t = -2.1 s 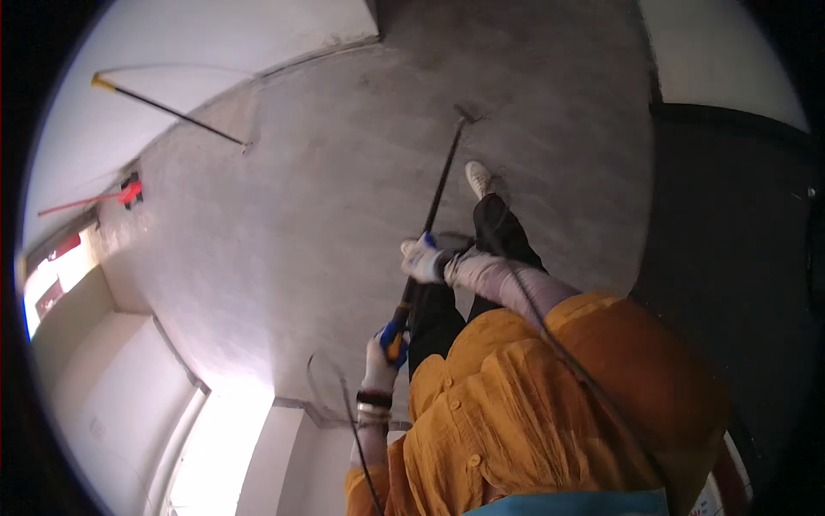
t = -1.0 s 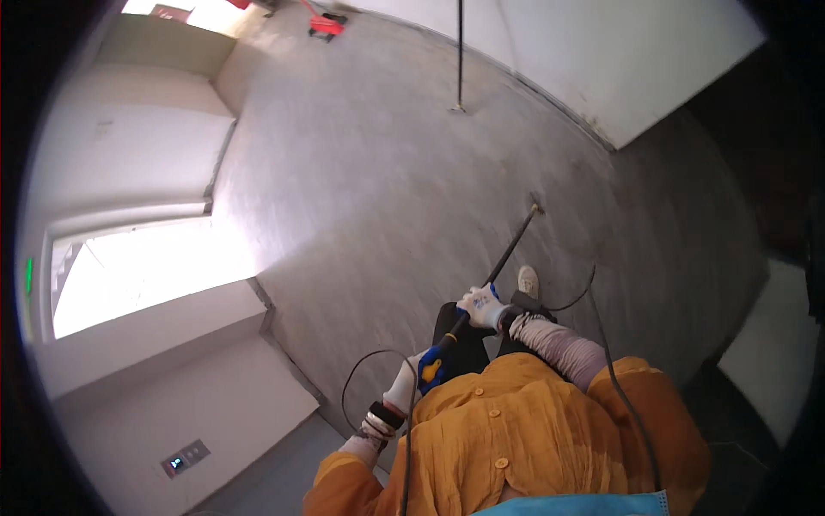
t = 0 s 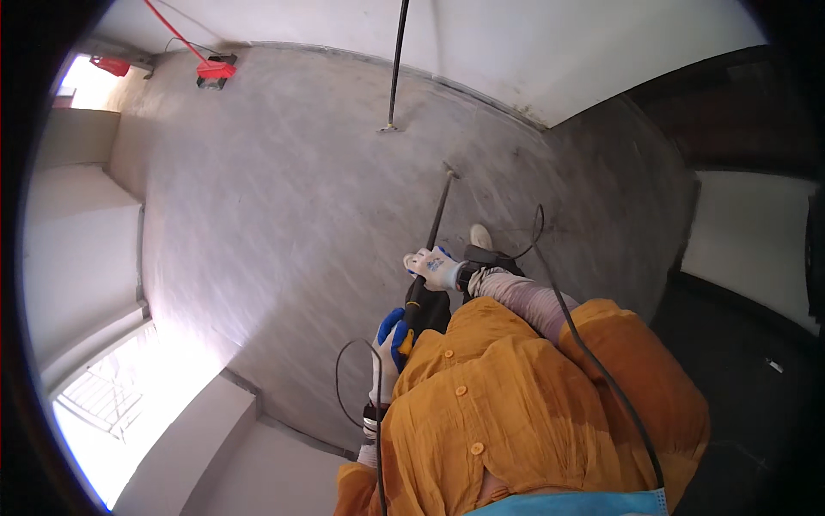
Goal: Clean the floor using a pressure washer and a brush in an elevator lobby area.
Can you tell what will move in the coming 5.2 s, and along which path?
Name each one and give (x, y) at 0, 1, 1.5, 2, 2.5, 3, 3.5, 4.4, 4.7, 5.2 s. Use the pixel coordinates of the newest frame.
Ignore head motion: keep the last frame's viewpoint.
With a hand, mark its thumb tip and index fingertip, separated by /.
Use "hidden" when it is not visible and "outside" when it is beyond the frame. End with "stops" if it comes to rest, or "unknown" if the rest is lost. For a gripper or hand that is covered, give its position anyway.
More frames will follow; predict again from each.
long-handled floor scraper with black pole and yellow grip: (431, 243) (464, 131) (476, 121) (457, 122) (469, 107) (477, 91) (473, 86) (472, 85) (467, 85) (456, 91)
left hand: (409, 326)/(407, 314) (452, 183)/(449, 179) (487, 159)/(478, 147) (466, 176)/(461, 147) (479, 163)/(481, 149) (481, 135)/(479, 132) (490, 123)/(484, 120) (493, 121)/(483, 121) (482, 117)/(472, 120) (456, 123)/(451, 125)
right hand: (426, 276)/(417, 267) (448, 172)/(448, 172) (473, 140)/(469, 137) (459, 141)/(449, 139) (460, 143)/(457, 135) (453, 135)/(453, 129) (444, 122)/(439, 115) (438, 130)/(438, 124) (435, 132)/(436, 124) (418, 134)/(422, 129)

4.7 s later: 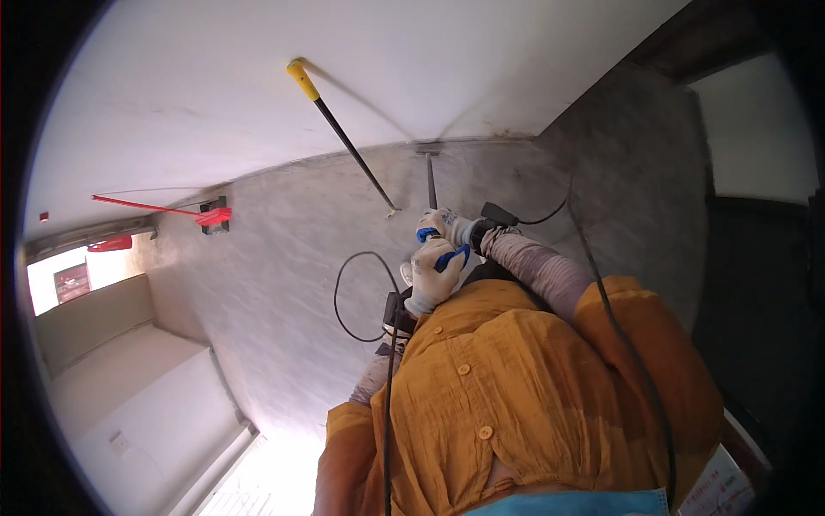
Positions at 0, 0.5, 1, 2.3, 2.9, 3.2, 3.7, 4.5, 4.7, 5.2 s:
long-handled floor scraper with black pole and yellow grip: (432, 199) (425, 209) (426, 207) (436, 210) (442, 209) (441, 211) (446, 218) (455, 217) (458, 218) (470, 219)
left hand: (459, 255)/(451, 260) (439, 269)/(435, 271) (442, 265)/(436, 271) (462, 268)/(455, 272) (469, 268)/(461, 273) (466, 270)/(460, 273) (468, 281)/(462, 283) (481, 286)/(474, 287) (482, 287)/(475, 289) (497, 288)/(487, 289)
right hand: (428, 248)/(426, 239) (414, 258)/(416, 249) (417, 253)/(414, 242) (430, 255)/(429, 246) (435, 258)/(433, 248) (436, 256)/(435, 249) (438, 265)/(438, 256) (443, 262)/(444, 253) (445, 263)/(446, 254) (454, 262)/(456, 253)

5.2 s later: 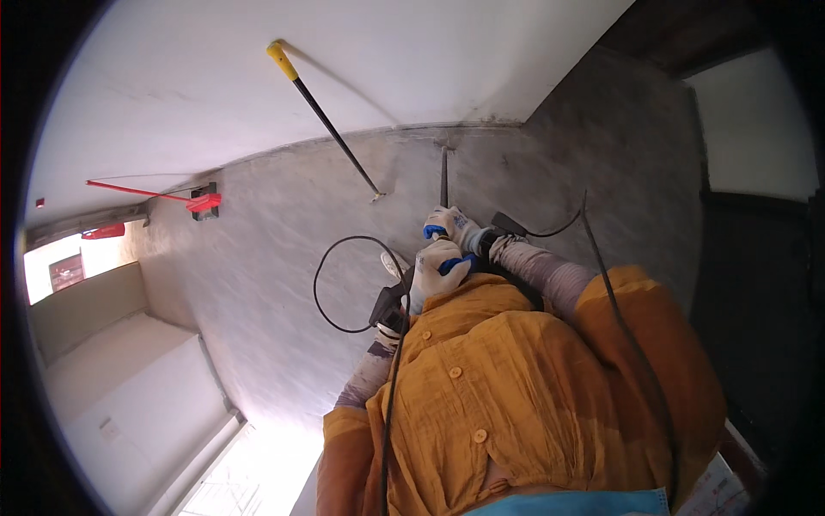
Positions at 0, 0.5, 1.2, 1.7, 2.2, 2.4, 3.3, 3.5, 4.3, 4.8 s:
long-handled floor scraper with black pole and yellow grip: (443, 196) (454, 189) (443, 230) (442, 239) (446, 192) (443, 177) (452, 174) (455, 171) (470, 173) (489, 179)
left hand: (466, 263)/(456, 264) (482, 257)/(473, 259) (475, 299)/(466, 301) (473, 296)/(466, 301) (482, 248)/(477, 254) (482, 232)/(476, 237) (484, 237)/(479, 237) (486, 233)/(480, 236) (509, 235)/(502, 238) (530, 240)/(520, 242)
right hand: (431, 242)/(432, 233) (443, 238)/(444, 232) (439, 271)/(438, 265) (441, 285)/(440, 274) (447, 248)/(444, 237) (446, 235)/(443, 226) (447, 233)/(444, 224) (446, 230)/(444, 221) (466, 232)/(463, 222) (478, 232)/(476, 224)

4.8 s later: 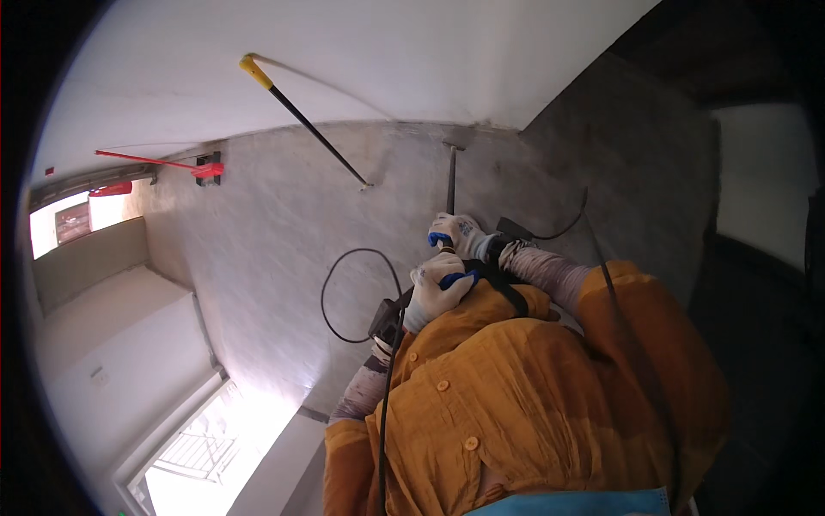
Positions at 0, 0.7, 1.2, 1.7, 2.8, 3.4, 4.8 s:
long-handled floor scraper with black pole and yellow grip: (450, 201) (460, 217) (472, 258) (502, 236) (502, 227) (506, 230) (538, 241)
left hand: (468, 279)/(459, 278) (487, 286)/(479, 285) (499, 339)/(492, 335) (498, 316)/(500, 298) (508, 309)/(495, 291) (519, 311)/(508, 293) (554, 314)/(544, 299)
right hand: (437, 249)/(437, 240) (466, 246)/(465, 232) (466, 261)/(467, 269) (488, 251)/(488, 260) (496, 257)/(501, 253) (501, 262)/(508, 253) (531, 262)/(534, 257)

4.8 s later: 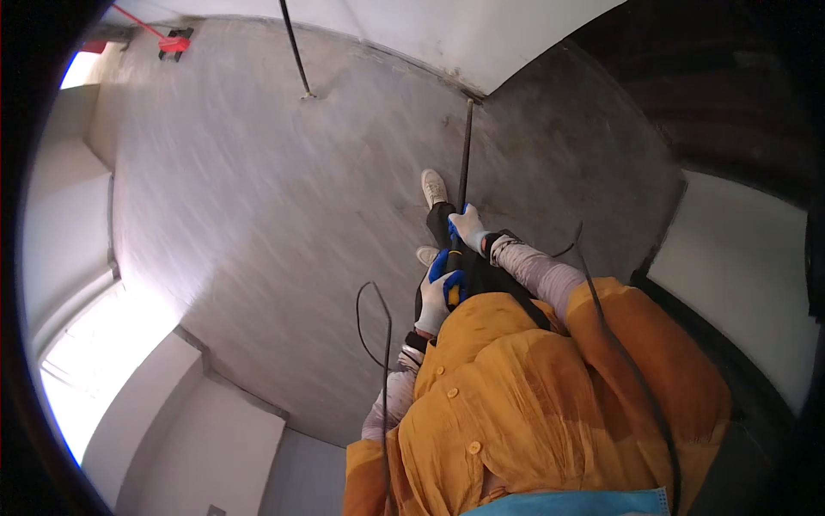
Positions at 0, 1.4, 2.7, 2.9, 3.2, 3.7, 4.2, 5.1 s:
long-handled floor scraper with black pole and yellow grip: (463, 193) (414, 134) (500, 195) (501, 196) (500, 192) (456, 135) (454, 109) (455, 100)
left hand: (458, 275)/(451, 256) (463, 204)/(445, 192) (529, 272)/(512, 258) (531, 273)/(515, 257) (535, 267)/(524, 257) (518, 197)/(495, 190) (526, 167)/(504, 163) (526, 151)/(501, 147)
right hand: (447, 217)/(453, 216) (417, 166)/(425, 158) (494, 224)/(500, 216) (496, 226)/(501, 216) (501, 226)/(505, 216) (465, 160)/(469, 150) (469, 144)/(469, 136) (468, 129)/(467, 121)

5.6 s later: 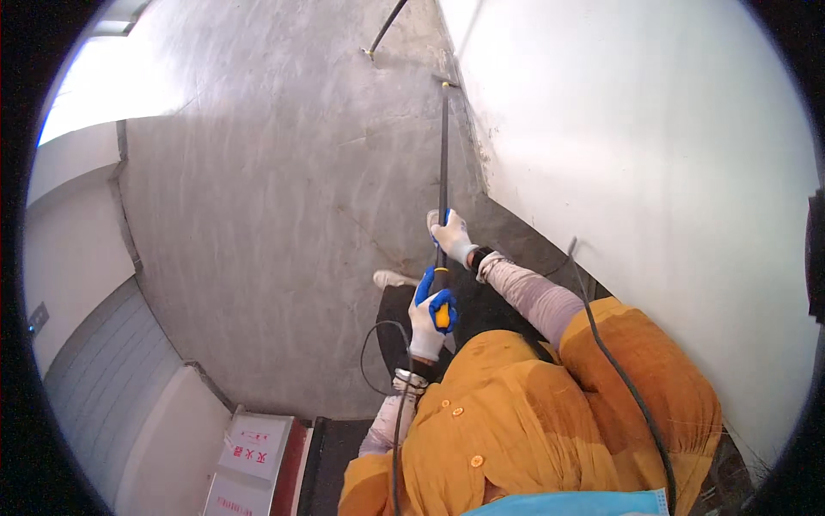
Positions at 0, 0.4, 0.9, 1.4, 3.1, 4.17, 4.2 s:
long-handled floor scraper with black pole and yellow grip: (443, 196) (428, 137) (402, 124) (391, 133) (358, 147) (329, 82) (336, 78)
left hand: (441, 292)/(431, 269) (426, 217)/(416, 197) (388, 203)/(383, 185) (371, 214)/(368, 194) (296, 248)/(303, 230) (240, 126)/(256, 109) (242, 123)/(258, 108)
right hand: (428, 222)/(436, 215) (415, 160)/(425, 158) (391, 151)/(404, 149) (382, 160)/(395, 160) (347, 202)/(335, 187) (307, 114)/(309, 111) (308, 113)/(309, 110)

